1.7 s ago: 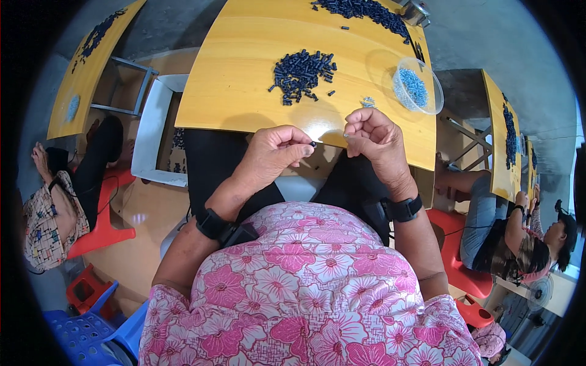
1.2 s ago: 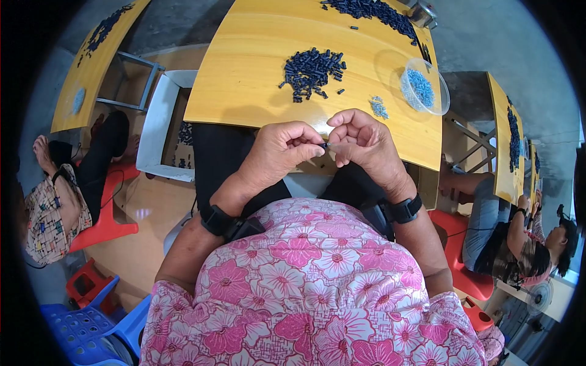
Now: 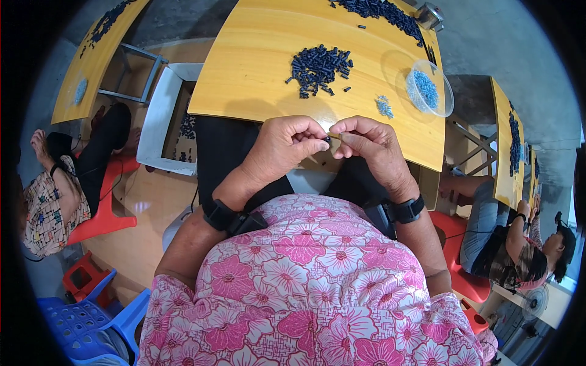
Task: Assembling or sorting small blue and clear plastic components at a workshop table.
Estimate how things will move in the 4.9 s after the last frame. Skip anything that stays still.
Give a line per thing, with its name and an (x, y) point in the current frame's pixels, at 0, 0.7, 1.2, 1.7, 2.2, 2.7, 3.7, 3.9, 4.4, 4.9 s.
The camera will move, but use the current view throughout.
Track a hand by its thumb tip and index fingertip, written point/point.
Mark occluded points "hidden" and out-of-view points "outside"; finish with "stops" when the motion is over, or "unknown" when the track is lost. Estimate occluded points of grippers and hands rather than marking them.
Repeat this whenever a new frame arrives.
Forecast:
small dark blue plastic cap: (327, 140) (329, 141) (329, 140) (323, 136) (317, 132) stops
small dark blue plastic tube: (347, 89) (347, 89) (347, 89) (347, 89) (347, 89) (340, 100) (324, 128) (324, 126) (323, 127) (319, 127)
left hand: (320, 144)/(320, 141) (325, 145)/(322, 144) (325, 144)/(322, 146) (317, 136)/(318, 138) stops
right hand: (345, 139)/(333, 132) (338, 137)/(330, 136) (336, 137)/(329, 136) (331, 152)/(316, 124) (354, 100)/(349, 90) (349, 101)/(345, 98) (328, 124)/(317, 116) (328, 124)/(317, 116) (329, 126)/(318, 118) (327, 125)/(315, 121)

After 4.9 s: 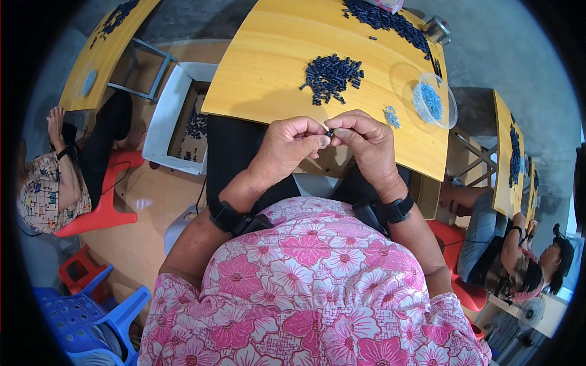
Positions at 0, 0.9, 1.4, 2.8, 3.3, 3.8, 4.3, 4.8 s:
small dark blue plastic tube: (331, 133) (322, 125) (325, 128) (329, 132) (329, 135) (331, 138) (332, 136) hidden
left hand: (327, 139)/(327, 141) (318, 131)/(322, 132) (320, 134)/(324, 136) (338, 146)/(337, 125) (338, 147)/(335, 129) (338, 151)/(339, 130) (339, 149)/(340, 128) (312, 140)/(314, 103)
right hand: (338, 132)/(328, 127) (330, 131)/(318, 117) (332, 131)/(319, 120) (329, 143)/(324, 130) (329, 145)/(324, 132) (329, 151)/(326, 133) (331, 148)/(329, 132) (460, 171)/(461, 162)

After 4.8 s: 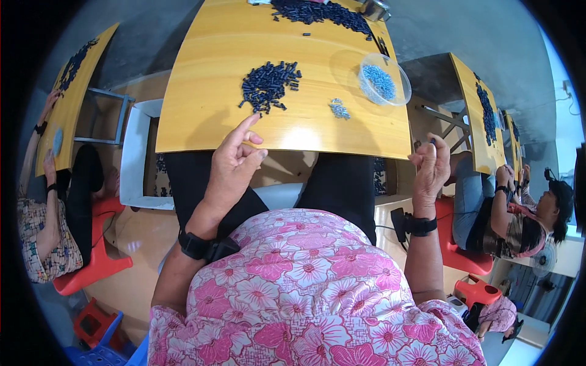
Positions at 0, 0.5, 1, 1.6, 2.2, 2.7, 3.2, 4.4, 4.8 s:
small dark blue plastic cap: hidden hidden hidden hidden hidden (303, 84) (312, 83) (274, 133) (272, 132)
left hand: (261, 154)/(255, 118) (262, 154)/(263, 127) (255, 137)/(262, 131) (256, 139)/(262, 135) (257, 138)/(262, 133) (257, 138)/(262, 132) (257, 138)/(262, 130) (267, 132)/(272, 136) (269, 137)/(272, 138)
right hand: (426, 146)/(425, 137) (418, 156)/(419, 150) (342, 117)/(340, 110) (308, 80)/(303, 75) (310, 84)/(304, 77) (312, 84)/(310, 81) (320, 86)/(318, 83) (284, 137)/(278, 129) (284, 134)/(276, 125)

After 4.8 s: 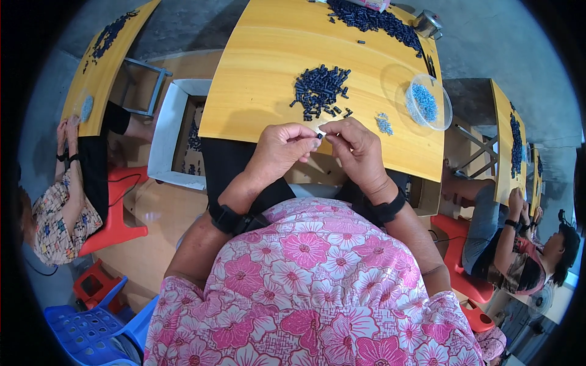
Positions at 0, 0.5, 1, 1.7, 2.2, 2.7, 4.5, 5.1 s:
right hand: (330, 140)/(325, 131) (323, 143)/(319, 138) (352, 145)/(352, 140) (391, 142)/(391, 138) (391, 145)/(391, 142) (390, 143)/(392, 141) (380, 144)/(381, 143) (381, 146)/(379, 147)

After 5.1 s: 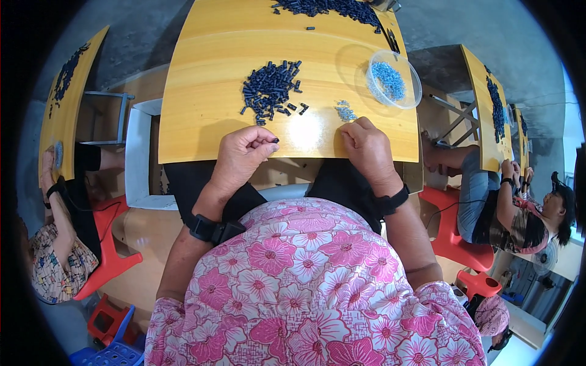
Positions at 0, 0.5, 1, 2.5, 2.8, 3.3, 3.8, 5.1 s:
tiny light blue insert with spring: hidden hidden (311, 124) hidden (281, 138) hidden hidden hidden
small dark blue plastic tube: (303, 111) (303, 111) (303, 111) (303, 111) (303, 111) (303, 111) (300, 113) (306, 125)
right hand: (347, 135)/(345, 136) (343, 134)/(341, 134) (319, 125)/(311, 121) (284, 137)/(280, 135) (284, 138)/(281, 133) (286, 143)/(286, 143) (312, 113)/(305, 110) (314, 129)/(308, 120)

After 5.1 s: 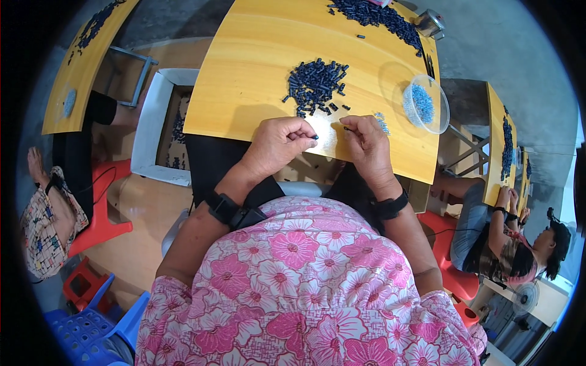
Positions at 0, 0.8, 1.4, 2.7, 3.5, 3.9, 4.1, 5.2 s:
small dark blue plastic tube: (346, 128) (323, 136) (321, 135) hidden (317, 131) (317, 136) (315, 134) (318, 142)
right hand: (348, 133)/(345, 124) (329, 138)/(325, 127) (327, 136)/(324, 127) (324, 143)/(313, 129) (326, 132)/(321, 126) (325, 139)/(322, 130) (323, 138)/(320, 128) (326, 133)/(310, 143)

